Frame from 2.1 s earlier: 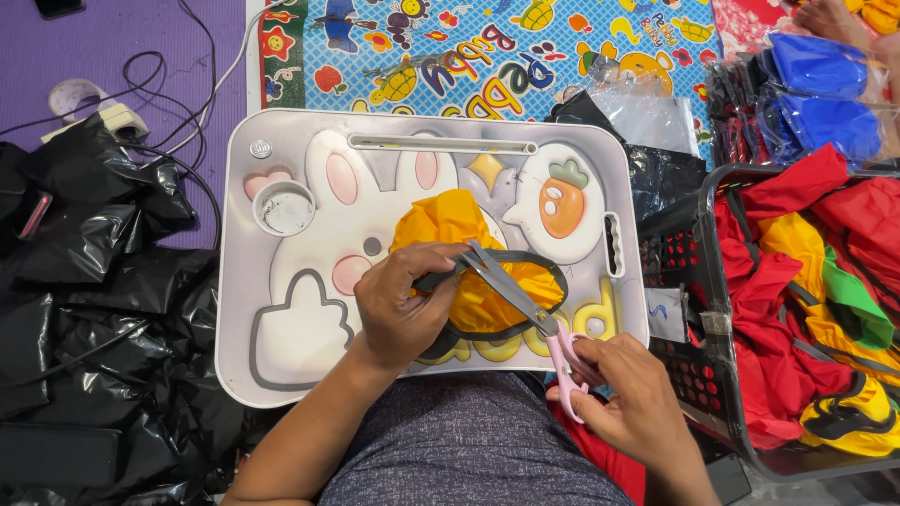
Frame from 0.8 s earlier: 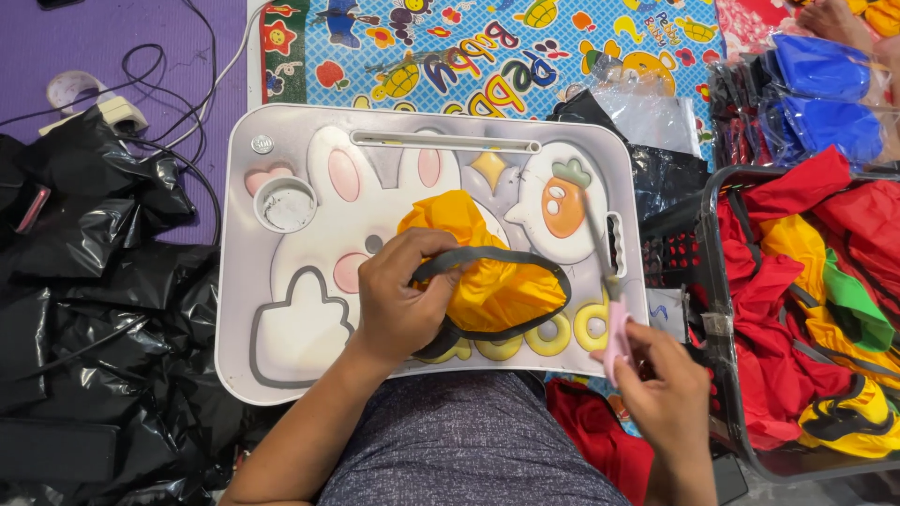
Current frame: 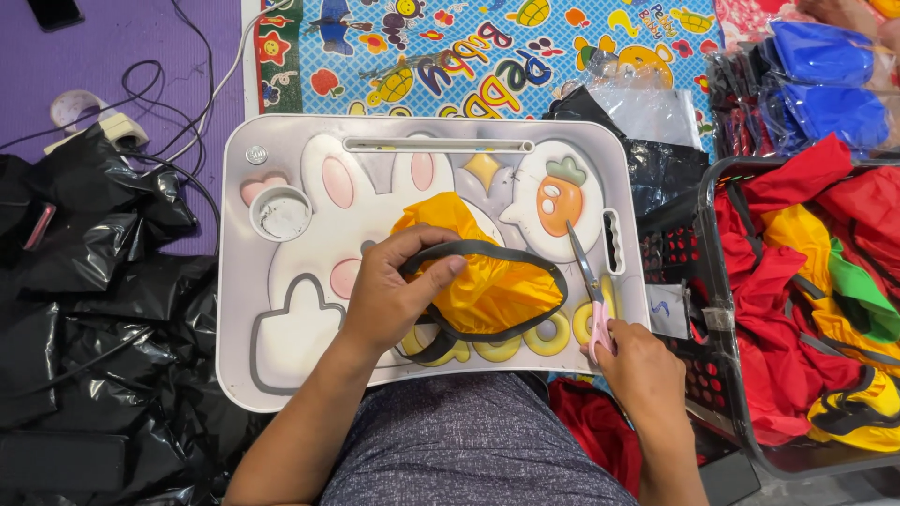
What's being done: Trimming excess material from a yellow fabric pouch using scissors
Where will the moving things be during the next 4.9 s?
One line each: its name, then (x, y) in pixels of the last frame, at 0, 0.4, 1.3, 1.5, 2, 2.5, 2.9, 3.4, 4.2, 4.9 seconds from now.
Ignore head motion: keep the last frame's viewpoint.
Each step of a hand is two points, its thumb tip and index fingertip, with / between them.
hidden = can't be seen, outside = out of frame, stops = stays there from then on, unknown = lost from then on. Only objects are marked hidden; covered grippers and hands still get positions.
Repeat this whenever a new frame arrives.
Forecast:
yellow fabric pouch with dark trim: (474, 274) (474, 274) (484, 270) (486, 267) (484, 260) (480, 258) (475, 280) (463, 281) (444, 268) (443, 248)
pink-handled scissors: (593, 288) (593, 290) (590, 234) stops
left hand: (459, 260)/(460, 246) (447, 260)/(456, 252) (438, 252)/(437, 269) (418, 246)/(419, 268) (419, 253)/(420, 273) (445, 258)/(440, 277) (405, 237)/(407, 242) (383, 236)/(394, 254) (397, 236)/(405, 219) (349, 215)/(350, 214)
right hand: (589, 344)/(614, 351) (591, 346)/(618, 348) (565, 249)/(560, 256) (580, 250)/(575, 257) (579, 269)/(575, 269) (541, 266)/(533, 265) (577, 256)/(570, 263) (592, 251)/(581, 260) (561, 258)/(548, 249) (561, 259)/(558, 255)

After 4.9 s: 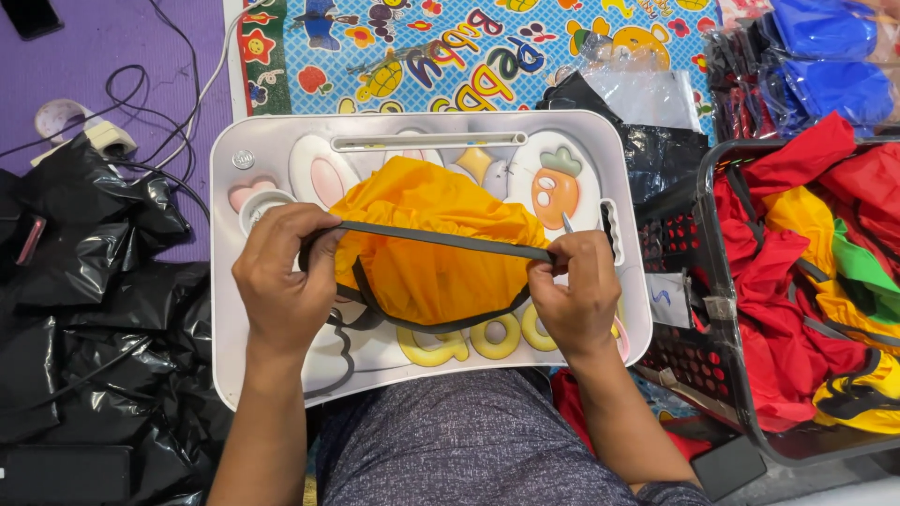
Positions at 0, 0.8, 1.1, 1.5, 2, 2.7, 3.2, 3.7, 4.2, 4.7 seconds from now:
yellow fabric pouch with dark trim: (433, 249) (430, 240) (435, 241) (425, 242) (427, 245) (447, 246) (455, 257) (466, 271) (458, 289) (456, 287)
left hand: (334, 220)/(335, 219) (436, 246)/(451, 254) (403, 239)/(415, 251) (423, 244)/(428, 247) (426, 252)/(432, 246) (478, 274)/(480, 264) (449, 295)/(449, 286) (408, 249)/(401, 251) (397, 243)/(410, 258) (384, 252)/(427, 245)
right hand: (556, 254)/(552, 251) (561, 257)/(558, 260) (567, 259)/(565, 263) (529, 270)/(533, 275) (524, 260)/(521, 268) (500, 283)/(510, 272) (530, 256)/(514, 248) (553, 230)/(543, 253) (568, 218)/(556, 239) (558, 219)/(547, 238)

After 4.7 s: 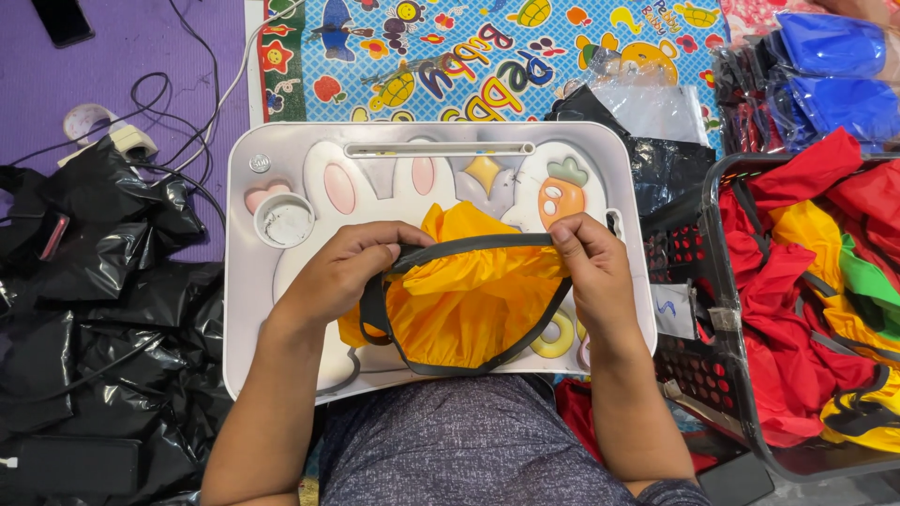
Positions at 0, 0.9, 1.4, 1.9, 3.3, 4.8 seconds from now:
yellow fabric pouch with dark trim: (461, 288) (477, 294) (471, 296) (475, 298) (477, 303) (483, 301)
left hand: (392, 252)/(433, 246) (460, 272)/(466, 246) (457, 256)/(468, 265) (469, 252)/(477, 262) (477, 267)/(486, 270) (467, 270)/(479, 259)
right hand: (563, 224)/(551, 242) (510, 250)/(502, 256) (493, 261)/(492, 257) (490, 263)/(485, 256) (497, 258)/(498, 243) (598, 324)/(612, 312)

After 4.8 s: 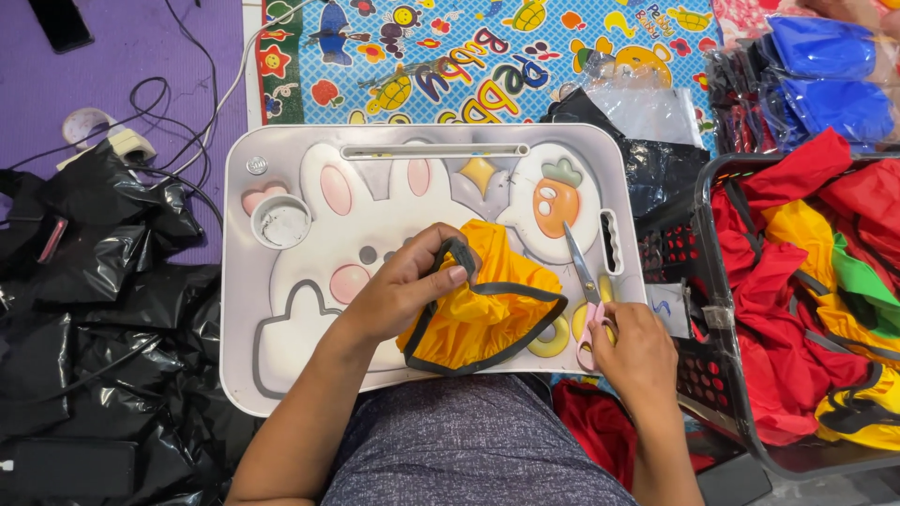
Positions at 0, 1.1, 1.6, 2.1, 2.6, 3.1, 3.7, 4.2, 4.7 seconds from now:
yellow fabric pouch with dark trim: (478, 299) (460, 307) stops
pink-handled scissors: (591, 290) (600, 281) (562, 293) (550, 287) (550, 285) (569, 282) (544, 279) (552, 277) (538, 298)
left hand: (462, 269)/(474, 257) (458, 251)/(463, 240) (474, 266)/(490, 264) (478, 274)/(495, 274) (475, 273)/(495, 272) (472, 267)/(486, 273) (466, 266)/(487, 264) (467, 270)/(478, 278) (479, 275)/(499, 271)
right hand: (594, 324)/(608, 312) (610, 343)/(604, 325) (578, 356)/(585, 315) (581, 341)/(582, 298) (584, 331)/(589, 301) (584, 335)/(589, 304) (584, 324)/(583, 290) (586, 315)/(583, 297) (550, 351)/(556, 323)

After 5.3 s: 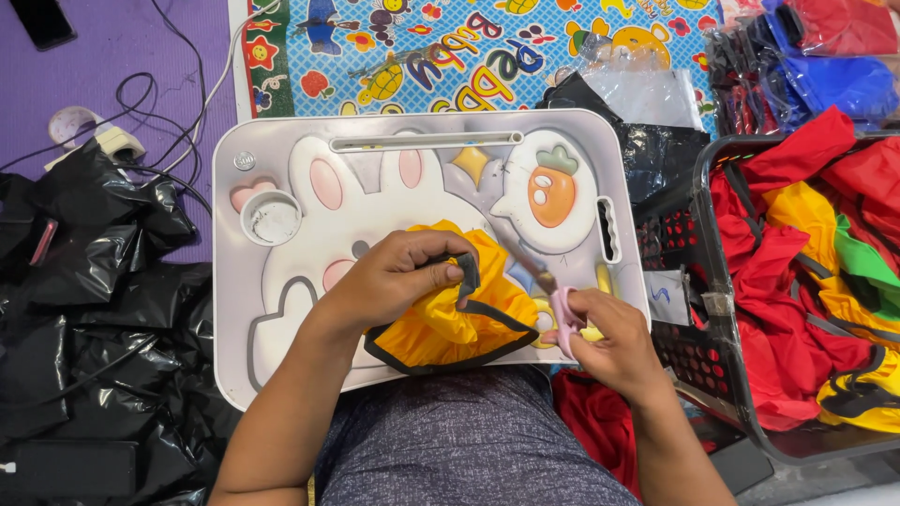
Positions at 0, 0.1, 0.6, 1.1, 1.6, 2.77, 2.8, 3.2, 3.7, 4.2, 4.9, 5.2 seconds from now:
yellow fabric pouch with dark trim: (451, 304) (450, 303) (448, 303) (449, 294) (428, 266) (464, 296) (463, 297) (464, 296) (457, 292) stops
pink-handled scissors: (547, 282) (559, 277) (530, 296) (551, 292) (537, 310) (528, 310) (528, 310) (544, 306) (527, 311) (530, 311) (531, 314) (537, 305)
left hand: (461, 268)/(483, 267) (465, 271)/(487, 268) (463, 269)/(478, 270) (446, 268)/(452, 255) (426, 248)/(445, 248) (444, 272)/(438, 264) (441, 273)/(439, 264) (450, 272)/(446, 264) (448, 270)/(442, 271) (447, 271)/(439, 272) (449, 275)/(443, 274) (443, 272)/(439, 267)
right hand: (551, 329)/(561, 318) (549, 342)/(563, 310) (544, 344)/(549, 321) (547, 360)/(565, 327) (554, 370)/(567, 352) (548, 361)/(546, 349) (548, 361)/(546, 351) (528, 376)/(551, 341) (538, 365)/(558, 358) (553, 363)/(568, 360) (533, 379)/(559, 350) (564, 363)/(560, 354)

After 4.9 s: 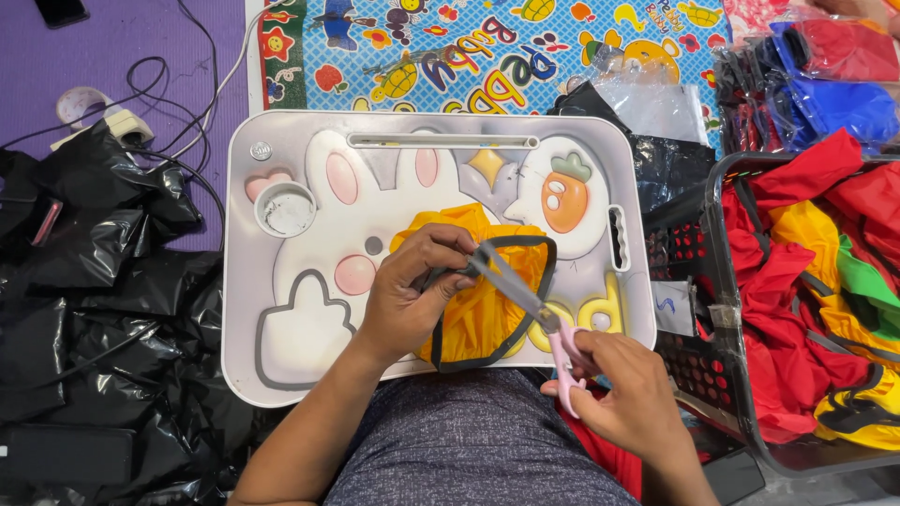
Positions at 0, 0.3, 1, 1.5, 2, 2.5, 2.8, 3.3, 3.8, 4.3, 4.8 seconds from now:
yellow fabric pouch with dark trim: (474, 288) (473, 288) (477, 276) (464, 269) (469, 272) (475, 281) stops
pink-handled scissors: (546, 318) (551, 309) (593, 232) (567, 222) (608, 222) (534, 290) (524, 293) (522, 295) (518, 306) (524, 294) (534, 300)
left hand: (471, 275)/(467, 273) (464, 272)/(462, 266) (483, 270)/(482, 272) (489, 268)/(477, 290) (482, 260)/(478, 253) (462, 249)/(436, 232) (458, 254)/(430, 232) (458, 253)/(421, 237) (460, 255)/(427, 239) (465, 258)/(429, 242) (458, 259)/(432, 242)
right hand: (545, 383)/(573, 354) (576, 368)/(573, 359) (512, 290)/(538, 272) (491, 274)/(518, 261) (515, 266)/(540, 254) (518, 341)/(552, 320) (510, 348)/(546, 334) (511, 339)/(546, 352) (518, 356)/(540, 349) (509, 343)/(542, 345) (526, 353)/(549, 348)

